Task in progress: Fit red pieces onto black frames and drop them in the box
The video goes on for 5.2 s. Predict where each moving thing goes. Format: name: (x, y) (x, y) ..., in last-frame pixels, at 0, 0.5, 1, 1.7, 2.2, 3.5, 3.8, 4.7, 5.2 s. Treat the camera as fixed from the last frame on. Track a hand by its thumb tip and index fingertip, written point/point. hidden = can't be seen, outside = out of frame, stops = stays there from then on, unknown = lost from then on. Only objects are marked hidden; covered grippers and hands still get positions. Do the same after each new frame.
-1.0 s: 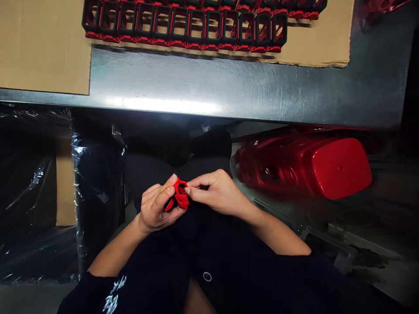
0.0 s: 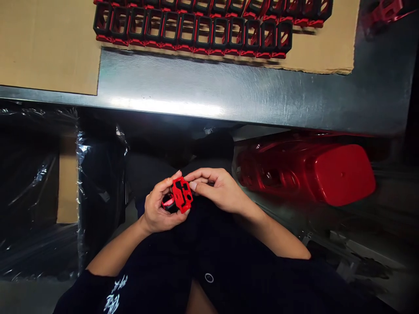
red and black frame: (182, 194) (182, 190) (177, 188) (177, 182) (162, 182) hidden hidden hidden hidden
red and black frame: (168, 203) (169, 201) (165, 199) hidden hidden hidden (80, 161) (186, 176) (186, 175)
left hand: (187, 209)/(173, 178) (189, 207)/(175, 175) (180, 208)/(175, 174) (169, 190)/(176, 167) (164, 193)/(161, 168) unknown
right hand: (188, 185)/(181, 183) (186, 185)/(183, 184) (182, 185)/(187, 186) (174, 197)/(179, 180) (160, 182)/(160, 177) (179, 161)/(182, 162) (161, 173)/(162, 157) (184, 194)/(183, 157) (188, 187)/(188, 186)

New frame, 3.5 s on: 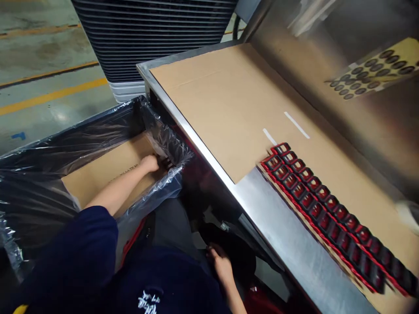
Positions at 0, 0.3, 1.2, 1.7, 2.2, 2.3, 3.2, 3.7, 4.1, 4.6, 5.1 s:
red and black frame: hidden (184, 199) (250, 311) (249, 310) outside outside outside outside outside (250, 311) outside
right hand: (208, 245)/(206, 244) (206, 257)/(210, 236) outside/(269, 299) outside outside outside outside/(241, 306) outside/(241, 298) (253, 306)/(240, 292) (263, 311)/(246, 283) outside/(251, 290)

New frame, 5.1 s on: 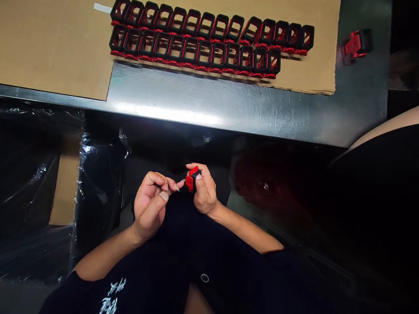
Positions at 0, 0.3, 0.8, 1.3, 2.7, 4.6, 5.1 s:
red and black frame: (192, 179) (192, 178) (191, 169) (177, 176) (177, 192) (87, 145) hidden
left hand: (168, 191)/(166, 186) (168, 194)/(167, 188) (177, 189)/(174, 178) (171, 174)/(176, 168) (185, 209)/(168, 177) (72, 125)/(78, 124) unknown
right hand: (197, 173)/(186, 166) (196, 174)/(187, 165) (190, 172)/(187, 158) (174, 185)/(175, 171) (185, 189)/(180, 179) (169, 167)/(174, 165) (223, 132)/(221, 129)

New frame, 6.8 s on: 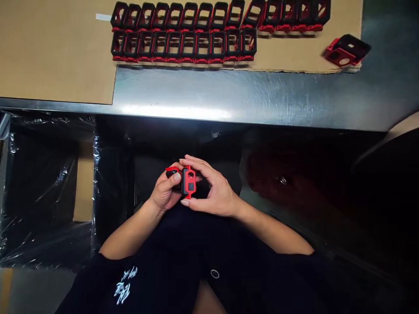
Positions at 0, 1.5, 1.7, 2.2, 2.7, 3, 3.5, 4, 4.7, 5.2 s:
red and black frame: (173, 174) (174, 188) (173, 188) (169, 186) (171, 191) (173, 190) (173, 190) (170, 192) (174, 194) (170, 190)
left hand: (179, 171)/(183, 170) (187, 191)/(185, 178) (188, 192)/(184, 179) (180, 179)/(180, 184) (171, 175)/(180, 181) (188, 190)/(186, 176) (183, 188)/(186, 175) (189, 202)/(177, 164) (190, 193)/(168, 179) (194, 208)/(166, 160)
right hand: (183, 200)/(180, 160) (185, 196)/(184, 162) (186, 194)/(184, 163) (182, 197)/(180, 169) (183, 196)/(182, 168) (185, 195)/(182, 166) (195, 191)/(194, 183) (184, 196)/(186, 193) (185, 193)/(187, 181) (192, 177)/(186, 180)

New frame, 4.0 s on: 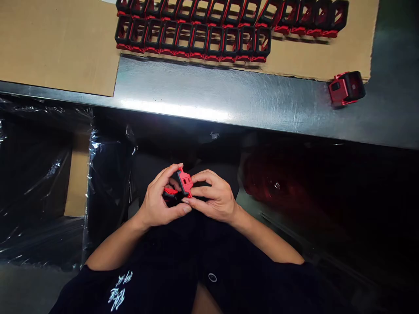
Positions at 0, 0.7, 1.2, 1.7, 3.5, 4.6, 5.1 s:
red and black frame: (184, 183) (186, 186) (189, 187) (178, 189) (179, 206) (181, 206) (183, 208)
red and black frame: (170, 194) (175, 196) (171, 192) (167, 193) hidden (169, 210) (170, 211)
left hand: (189, 205)/(179, 165) (190, 195)/(171, 182) (194, 212)/(169, 160) (189, 209)/(175, 168) unknown
right hand: (184, 198)/(187, 196) (186, 195)/(189, 183) (195, 180)/(187, 182) (195, 178)/(190, 176) (184, 203)/(178, 203) (188, 203)/(181, 207) (190, 205)/(182, 208)

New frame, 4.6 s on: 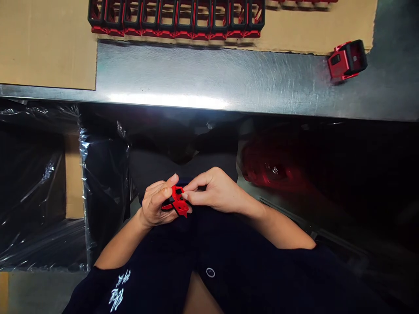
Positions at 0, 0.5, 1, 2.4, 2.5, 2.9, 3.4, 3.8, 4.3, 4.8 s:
red and black frame: (179, 201) (181, 202) (180, 201) (168, 188) (169, 189) (176, 194) (158, 188) hidden hidden hidden
red and black frame: (167, 206) (169, 206) (167, 207) (158, 195) (159, 195) (165, 198) (146, 195) hidden hidden hidden
left hand: (191, 209)/(172, 190) (192, 211)/(173, 188) (192, 215)/(173, 189) (183, 213)/(161, 172) (184, 213)/(163, 171) (188, 212)/(166, 178) (172, 206)/(139, 171) (55, 141)/(61, 147) unknown
right hand: (187, 197)/(180, 201) (188, 198)/(180, 202) (188, 198)/(180, 202) (180, 193)/(178, 189) (178, 194)/(177, 190) (180, 200)/(183, 199) (186, 168)/(186, 173) (182, 164)/(187, 166) stops

